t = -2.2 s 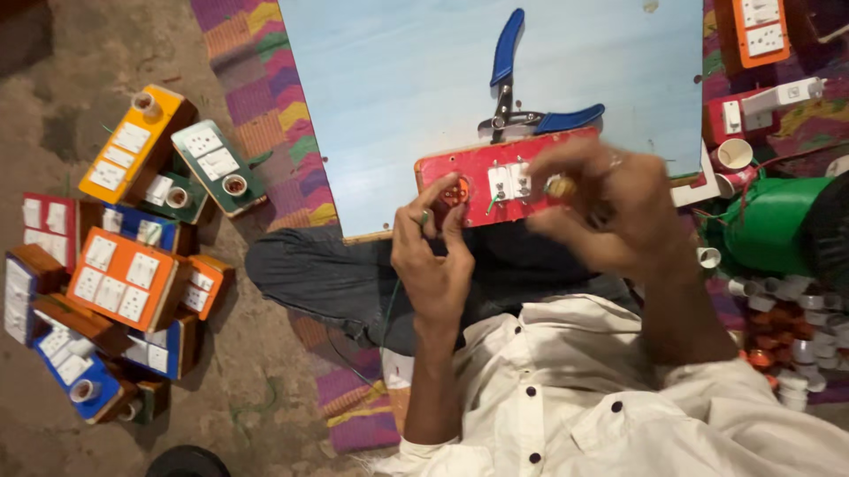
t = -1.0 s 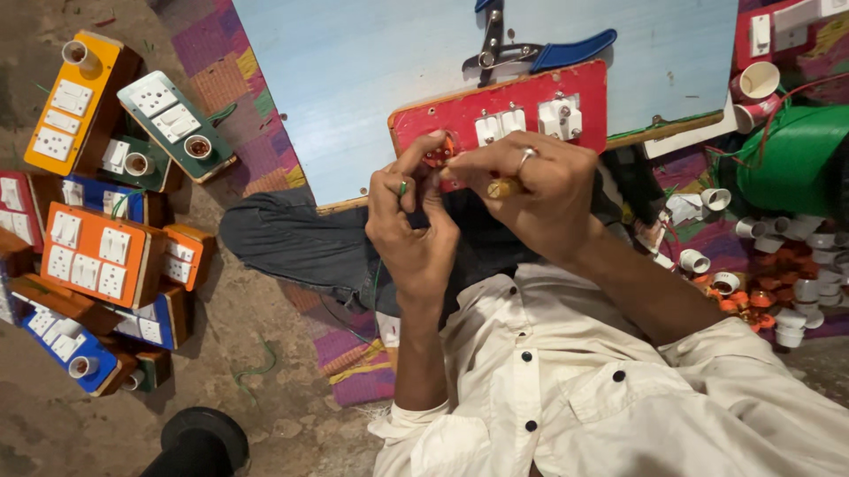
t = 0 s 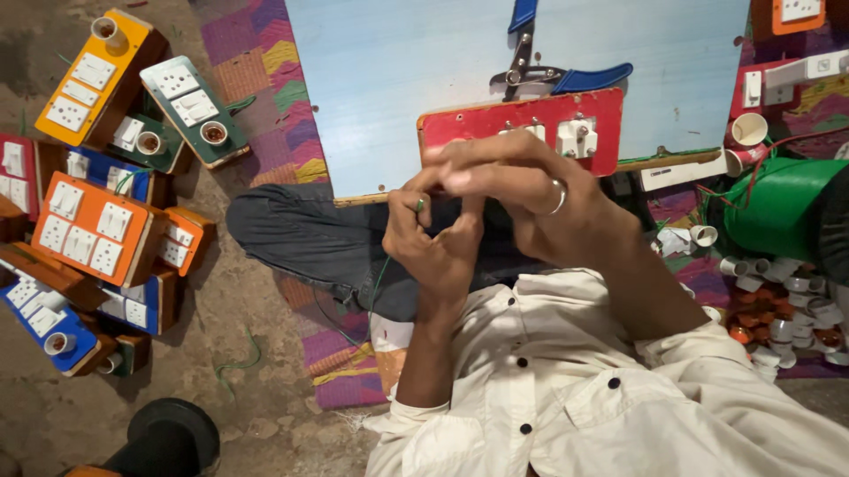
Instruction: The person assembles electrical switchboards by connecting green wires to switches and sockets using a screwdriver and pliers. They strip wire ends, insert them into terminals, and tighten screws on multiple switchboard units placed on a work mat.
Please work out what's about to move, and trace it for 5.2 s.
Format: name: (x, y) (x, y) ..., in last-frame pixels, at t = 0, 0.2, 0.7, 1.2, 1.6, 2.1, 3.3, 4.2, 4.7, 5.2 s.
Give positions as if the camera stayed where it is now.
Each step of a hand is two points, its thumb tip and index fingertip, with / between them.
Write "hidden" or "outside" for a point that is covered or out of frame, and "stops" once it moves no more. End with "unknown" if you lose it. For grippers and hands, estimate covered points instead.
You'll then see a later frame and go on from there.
yellow-handled screwdriver: (484, 152) (473, 162) (446, 187) (470, 213) (635, 158) (636, 163) (628, 156) (638, 150) (653, 156) (657, 154)
long green wire: (379, 278) (373, 275) (372, 277) (380, 277) (441, 241) (441, 229) (451, 258) (438, 226) stops
left hand: (473, 182)/(436, 207) (458, 175)/(438, 172) (457, 186)/(432, 206) (466, 183)/(434, 200) (592, 162)/(564, 167) (580, 154)/(557, 161) (562, 162)/(555, 144) (567, 158)/(585, 123) (589, 148)/(590, 127) (578, 149)/(588, 123)
right hand: (486, 178)/(459, 182) (479, 185)/(478, 168) (453, 199)/(446, 173) (468, 222)/(477, 167) (682, 176)/(735, 123) (631, 195)/(688, 160) (660, 211)/(681, 181) (676, 203)/(719, 172) (694, 155)/(705, 155) (682, 190)/(713, 171)

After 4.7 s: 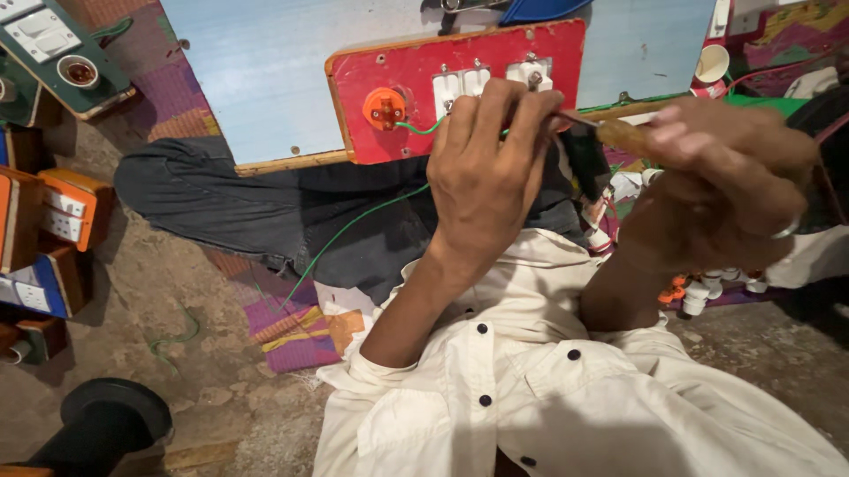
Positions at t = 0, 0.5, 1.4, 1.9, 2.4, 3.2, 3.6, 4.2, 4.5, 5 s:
yellow-handled screwdriver: (621, 134) (627, 134) (647, 159) (403, 32) stops
blue-handled wire stripper pliers: (484, 7) (484, 7) hidden hidden (606, 16) (407, 166) (409, 179) (419, 220) (451, 237) (567, 177)
long green wire: (371, 209) (370, 208) (363, 208) (364, 220) (360, 229) (336, 135) (333, 149) (365, 214) (311, 243) (300, 236)
left hand: (549, 119)/(551, 94) (536, 119)/(549, 89) (545, 112)/(536, 69) (548, 91)/(523, 85) (543, 162)/(499, 131) (367, 130)/(342, 124) (370, 142)/(340, 140) (370, 206)/(362, 194) (423, 241)/(401, 250) (419, 171)/(405, 168)
right hand: (669, 141)/(684, 144) (652, 186)/(691, 165) (688, 186)/(707, 177) unknown

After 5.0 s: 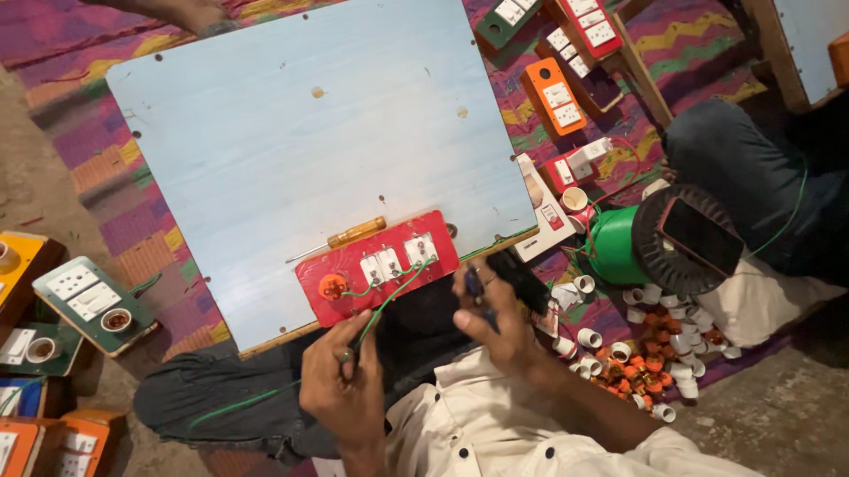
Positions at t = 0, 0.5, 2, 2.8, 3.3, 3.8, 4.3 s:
blue-handled wire stripper pliers: (478, 294) (483, 279) (490, 249) (330, 135) stops
long green wire: (285, 388) (305, 373) (335, 346) (314, 372) (284, 396) (293, 402) (311, 405)
left hand: (370, 317)/(357, 317) (412, 279)/(396, 276) (455, 265)/(411, 295) (382, 283)/(393, 274) (368, 297)/(362, 288) (383, 292)/(383, 283) (431, 306)/(427, 299)
right hand: (461, 321)/(461, 291) (461, 292)/(477, 243) (482, 270)/(477, 259) (404, 285)/(397, 267) (404, 296)/(395, 291) (396, 291)/(403, 294) (472, 310)/(438, 315)

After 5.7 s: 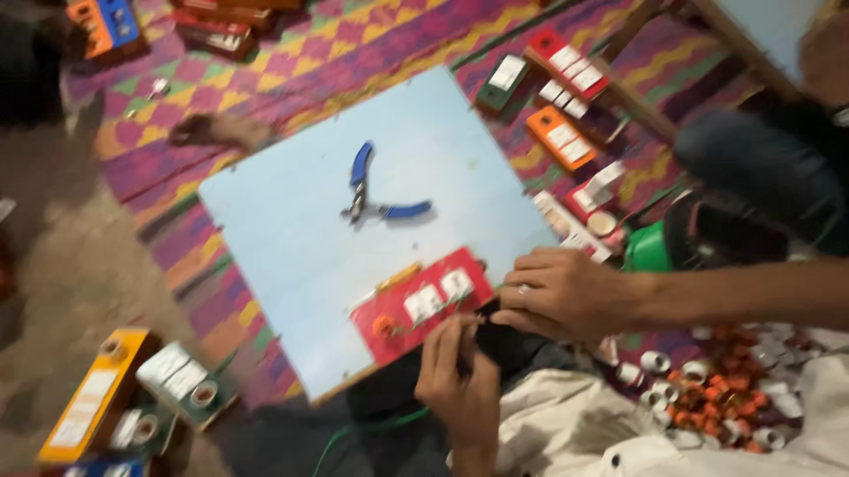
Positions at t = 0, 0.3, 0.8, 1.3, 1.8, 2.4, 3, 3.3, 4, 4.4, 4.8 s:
long green wire: (378, 425) (360, 447) (353, 446) (382, 410) (404, 398) (393, 395) (387, 416) (391, 412) (369, 417) (350, 412) (342, 405)
left hand: (467, 329)/(463, 316) (448, 343)/(445, 334) (454, 353)/(446, 334) (472, 326)/(469, 319) (471, 322)/(470, 322) (472, 329)/(470, 321) (470, 326)/(465, 311) (478, 340)/(486, 314) (458, 330)/(457, 322) (425, 346)/(421, 339) (421, 358)/(406, 337)
right hand: (509, 326)/(490, 308) (497, 344)/(458, 338) (483, 345)/(463, 326) outside (519, 312)/(495, 315) (513, 311)/(489, 310) (487, 312)/(475, 298) (503, 333)/(495, 312) (496, 295)/(512, 276) (382, 296)/(378, 282) (384, 286)/(380, 283)

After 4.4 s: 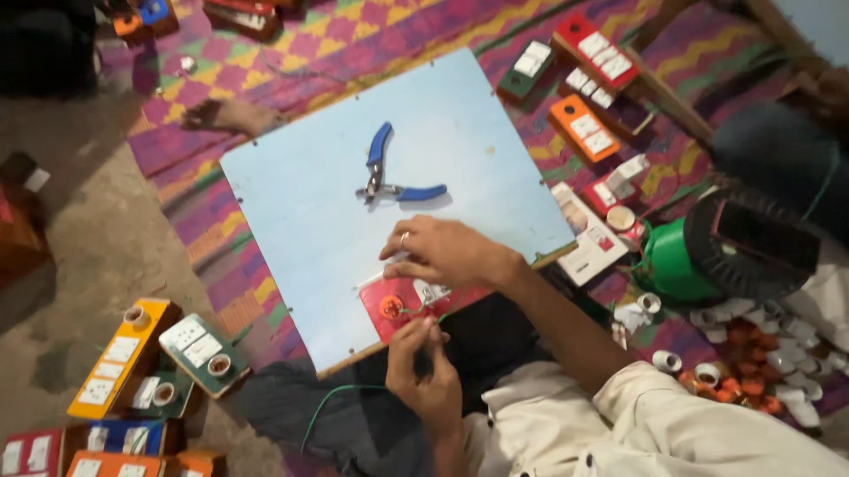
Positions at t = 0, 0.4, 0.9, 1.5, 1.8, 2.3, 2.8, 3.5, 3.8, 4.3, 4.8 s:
yellow-handled screwdriver: (370, 278) (395, 261) (409, 277) hidden hidden hidden hidden hidden hidden (795, 161) (464, 341)
long green wire: (356, 387) (348, 379) (336, 388) (338, 388) (338, 389) (333, 385) (333, 385) (339, 382) (339, 382) (351, 387) (361, 387)
left hand: (434, 327)/(430, 320) (429, 339)/(415, 318) (400, 302)/(378, 303) (406, 303)/(368, 308) (410, 307)/(369, 309) (410, 312)/(365, 309) (410, 311)/(368, 311) (398, 304)/(375, 308) (396, 303)/(374, 307) (437, 328)/(428, 316) (424, 348)/(418, 335)
right hand: (392, 275)/(390, 262) (396, 265)/(392, 262) (410, 286)/(401, 258) (406, 290)/(400, 274) (387, 330)/(372, 319) (383, 344)/(364, 339) (383, 330)/(355, 341) (836, 218)/(795, 231) (837, 198)/(778, 241) (748, 137)/(725, 132) (442, 359)/(416, 327)

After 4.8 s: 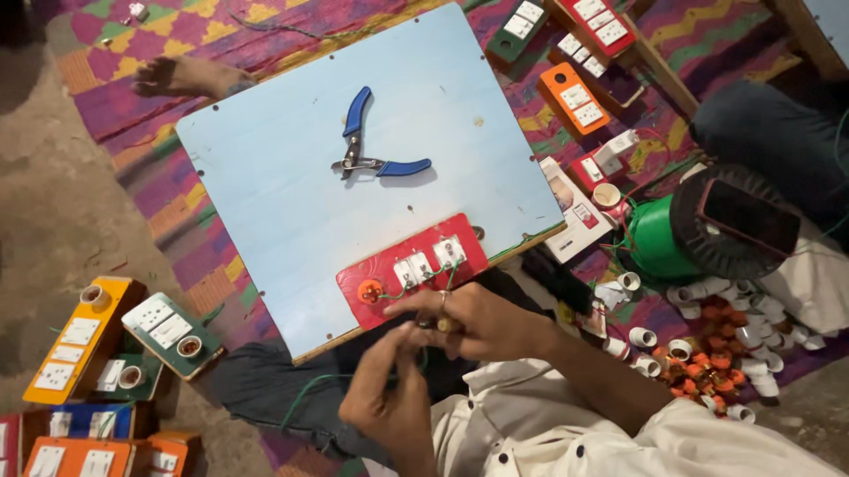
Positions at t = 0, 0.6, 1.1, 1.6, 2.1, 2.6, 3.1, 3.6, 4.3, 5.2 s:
yellow-handled screwdriver: (447, 325) (456, 313) (445, 299) (431, 290) (416, 298) hidden hidden hidden hidden hidden
long green wire: (338, 378) (425, 364) (443, 370) (421, 372) (324, 404) (325, 413) (329, 413) (333, 408) (333, 401) (322, 422)
left hand: (405, 336)/(398, 323) (385, 315)/(379, 308) (346, 313)/(337, 303) (376, 303)/(351, 284) (375, 303)/(350, 286) (386, 302)/(345, 286) (375, 300)/(332, 304) (400, 302)/(356, 295) (392, 299)/(364, 286) (362, 304)/(346, 304)
right hand: (424, 345)/(397, 312) (413, 320)/(411, 297) (406, 298)/(409, 284) (399, 296)/(399, 279) (406, 292)/(383, 276) (382, 277)/(392, 268) (351, 336)/(342, 326) (357, 342)/(339, 322) (361, 330)/(318, 334) (362, 315)/(325, 315)

